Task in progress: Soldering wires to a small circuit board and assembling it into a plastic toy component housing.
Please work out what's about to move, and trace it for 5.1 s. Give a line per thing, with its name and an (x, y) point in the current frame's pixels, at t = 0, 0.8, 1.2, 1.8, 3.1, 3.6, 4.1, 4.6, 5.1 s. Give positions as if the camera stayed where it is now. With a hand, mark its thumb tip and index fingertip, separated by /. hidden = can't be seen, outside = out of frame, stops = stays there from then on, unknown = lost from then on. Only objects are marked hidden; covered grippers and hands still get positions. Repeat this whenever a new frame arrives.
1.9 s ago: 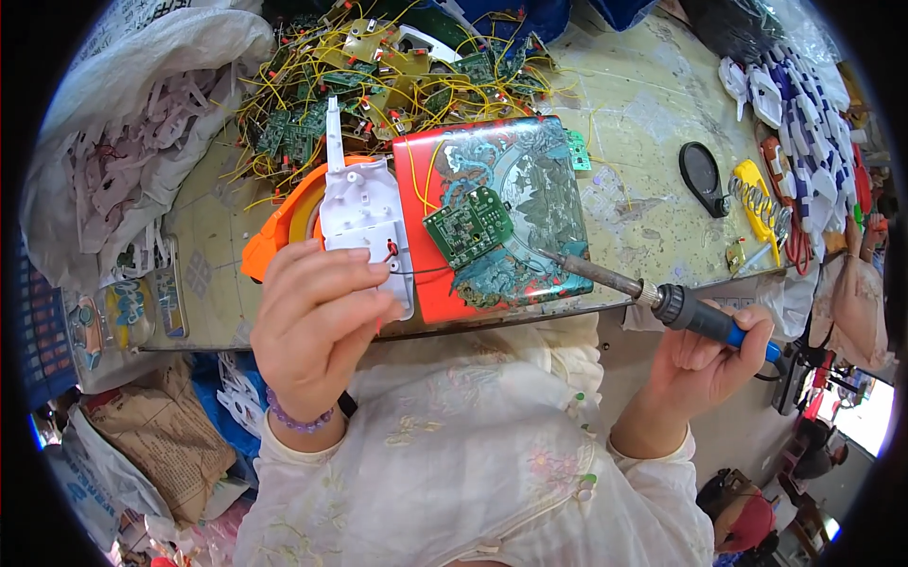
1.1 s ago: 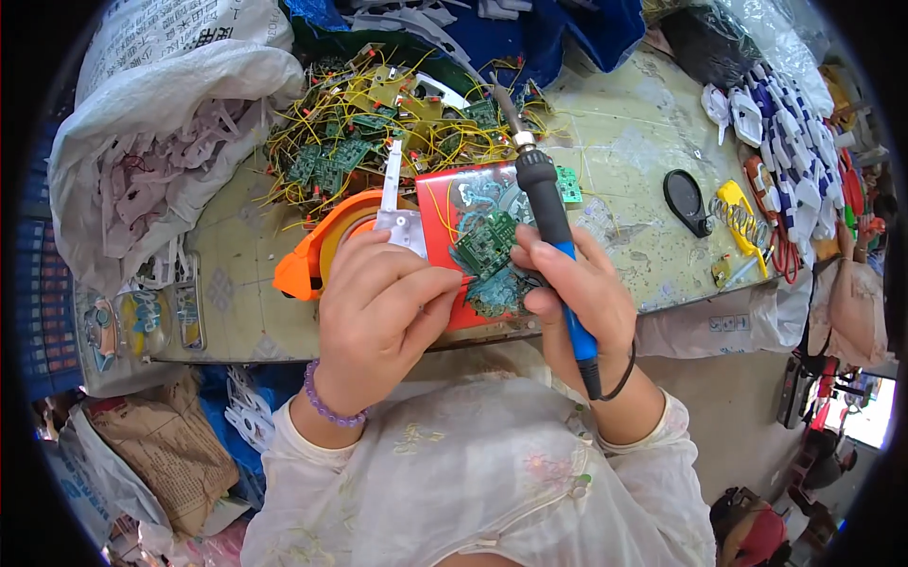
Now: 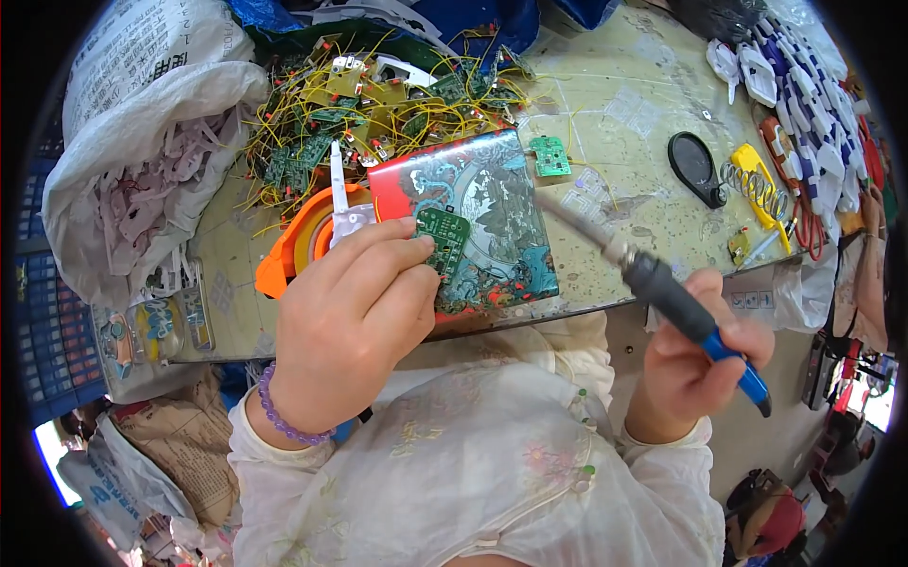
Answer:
blue and gray soldering iron: (651, 279) (569, 352) (567, 351) (563, 350) (827, 271) (852, 286) (783, 214) (773, 204) (773, 204)
small green circuit board with wires: (440, 241) (440, 243) (441, 242) hidden (422, 240) (432, 235) (446, 238) (455, 238) (396, 254)
white toy walkie-talkie back shell: (353, 224) (353, 224) (353, 224) (353, 224) (353, 224) (353, 224) (353, 224) (353, 224) (348, 277)
right hand: (727, 385)/(724, 324) (624, 424)/(641, 392) unknown

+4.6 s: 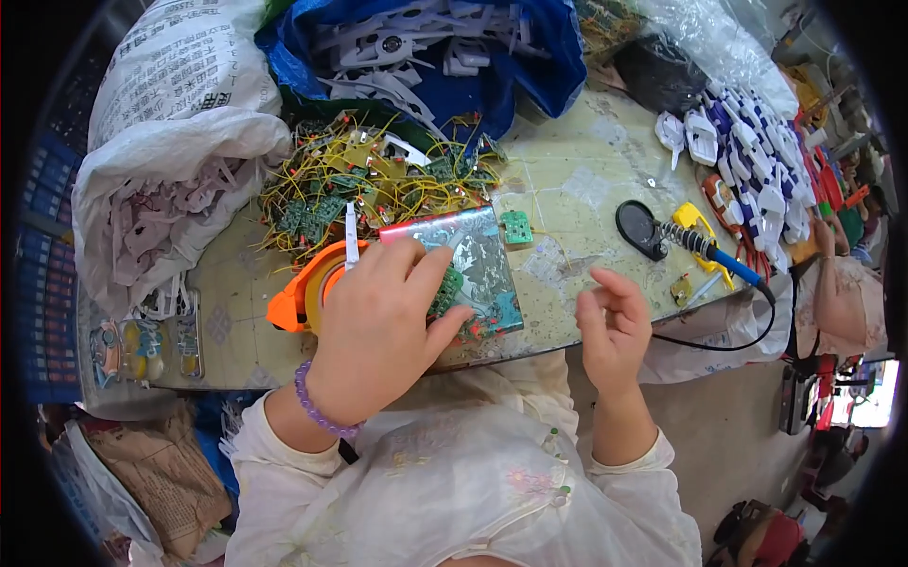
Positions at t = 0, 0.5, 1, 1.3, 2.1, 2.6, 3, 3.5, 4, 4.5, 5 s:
small green circuit board with wires: (443, 289) (385, 299) (332, 308) (333, 310) (350, 330) hidden hidden hidden hidden hidden hidden
white toy walkie-talkie back shell: (353, 258) (359, 311) (369, 311) (372, 312) (368, 313) (358, 323) (370, 309) (357, 275) (355, 277) (359, 278) (357, 266)
white toy walkie-talkie front shell with speaker: hidden hidden (465, 72) (513, 84) (457, 280) (473, 287) stops
left hand: (455, 312)/(446, 261) (379, 315)/(364, 250) (343, 336)/(317, 293) (345, 333)/(323, 295) (361, 351)/(337, 313) (333, 349)/(337, 325) (327, 305)/(304, 264) (372, 338)/(375, 301) (376, 333)/(383, 295) (376, 337)/(384, 303) (365, 323)/(373, 309)
right hand: (578, 299)/(592, 268) (479, 67)/(477, 61) (476, 90)/(469, 52) (506, 100)/(521, 58) (453, 340)/(442, 303) (409, 307)/(403, 292) (402, 342)/(415, 340) (371, 363)/(393, 358) (370, 354)/(395, 349) (381, 356)/(397, 352) (377, 359)/(389, 354)

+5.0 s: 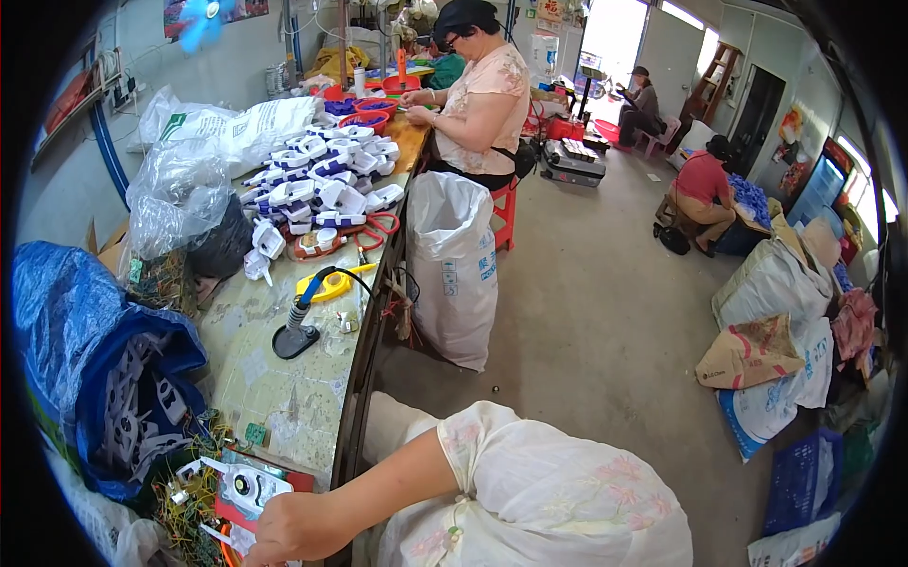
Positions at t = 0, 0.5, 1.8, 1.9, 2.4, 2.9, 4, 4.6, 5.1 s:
blue and gray soldering iron: (301, 306) (301, 306) (358, 272) (338, 343) (251, 448) (241, 445) stops
white toy walkie-talkie back shell: (240, 540) (242, 541) (200, 527) stops
left hand: (273, 556)/(269, 547) (274, 563)/(265, 552) (257, 510)/(249, 506) (252, 503)/(247, 501) stops
right hand: (277, 559)/(275, 551) (282, 566)/(277, 560) (411, 220)/(401, 228) (382, 274)/(378, 279) (306, 417)/(292, 395) (291, 417)/(282, 396) (290, 414)/(280, 394) (286, 416)/(276, 398) (284, 415)/(278, 402)

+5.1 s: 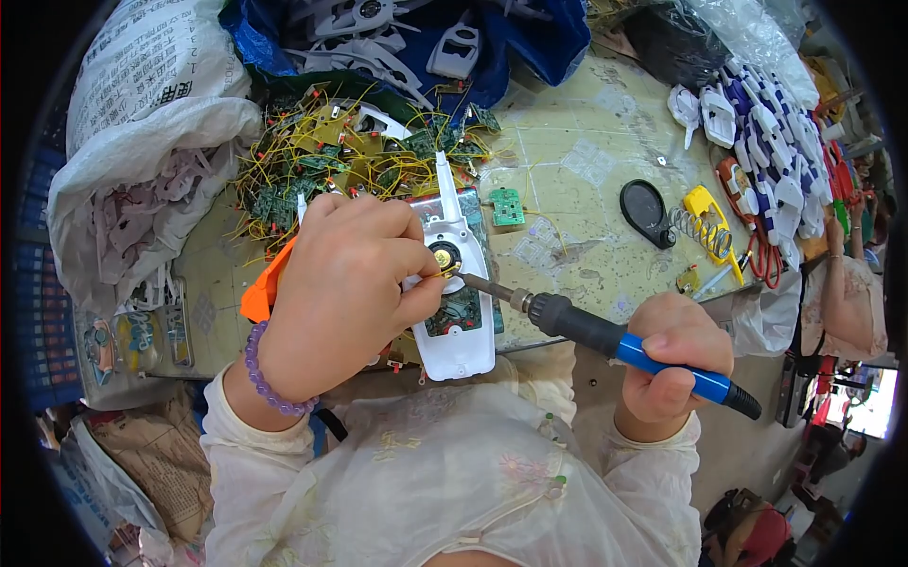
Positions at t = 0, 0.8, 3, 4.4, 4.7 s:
blue and gray soldering iron: (562, 318) (563, 339) (606, 314) (615, 311) (606, 317)
white toy walkie-talkie front shell with speaker: (451, 283) (450, 290) (453, 287) (434, 300) (441, 297)
left hand: (420, 284)/(417, 277) (423, 292)/(417, 283) (424, 284)/(422, 275) (383, 346)/(387, 329) (417, 316)/(410, 308)
right hand: (660, 407)/(653, 343) (654, 443)/(647, 372) (725, 378)/(695, 338) (719, 354)/(689, 325) (714, 375)/(685, 335)

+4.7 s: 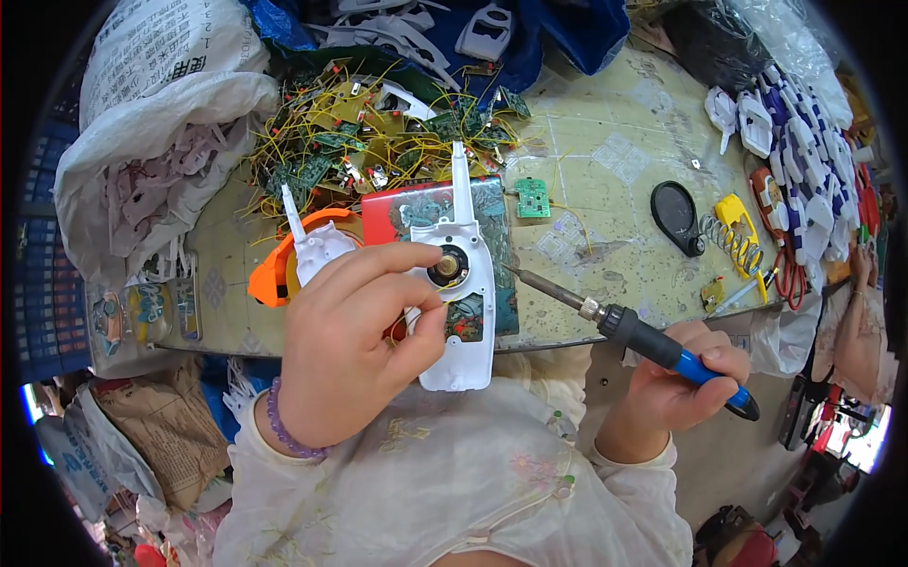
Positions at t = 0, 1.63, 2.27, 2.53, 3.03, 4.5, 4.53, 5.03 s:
blue and gray soldering iron: (627, 327) (570, 353) (561, 361) (590, 360) (819, 370) (740, 260) stops
small green circuit board with wires: hidden hidden hidden hidden hidden (436, 339) (433, 339) (353, 323)
white toy walkie-talkie front shell with speaker: (454, 292) hidden (464, 290) (462, 289) (447, 290) (471, 270) (471, 270) (419, 295)
right hand: (730, 402)/(706, 355) (671, 465)/(666, 395) (635, 428)/(652, 391) (695, 445)/(682, 389) (827, 428)/(815, 415) (505, 343)/(551, 285) (505, 343)/(551, 282) (482, 350)/(508, 285)

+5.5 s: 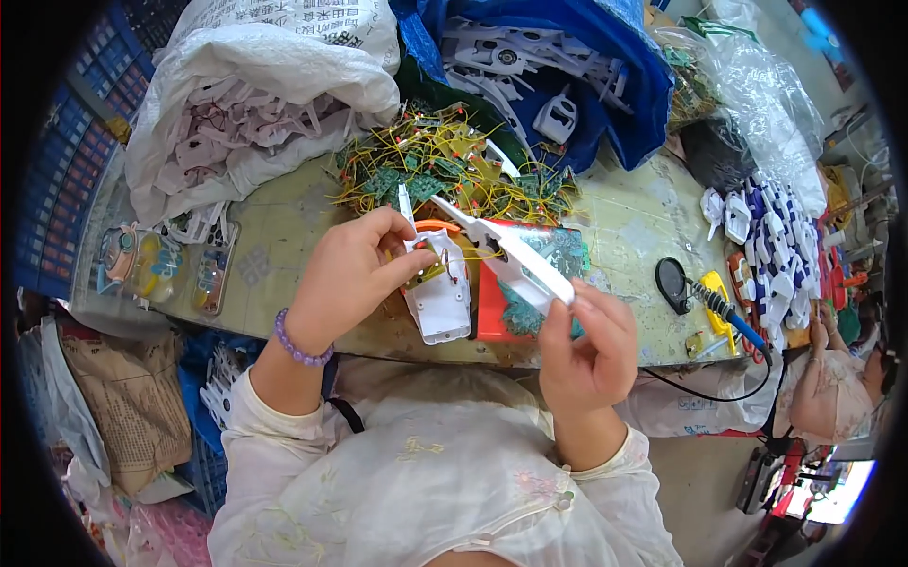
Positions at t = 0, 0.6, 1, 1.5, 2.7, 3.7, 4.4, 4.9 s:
white toy walkie-talkie back shell: (437, 283) (413, 278) (408, 279) (416, 281) (256, 384) hidden hidden hidden
white toy walkie-talkie front shell with speaker: (519, 265) (443, 274) (441, 279) (450, 282) (264, 370) hidden hidden hidden
white woven sack with black print: (258, 64) (258, 64) (258, 64) (258, 64) (258, 64) (277, 58) (263, 26) (262, 37)
left hand: (423, 254)/(409, 243) (413, 254)/(409, 225) (409, 220)/(389, 222) (444, 223)/(424, 216) (230, 356)/(225, 352) (319, 134)/(322, 124) (239, 35)/(238, 24) (275, 134)/(277, 110)
right hand: (540, 306)/(570, 301) (448, 367)/(440, 353) (446, 368)/(436, 357) (449, 374)/(436, 358) (444, 398)/(433, 392) (513, 323)/(522, 311) stops

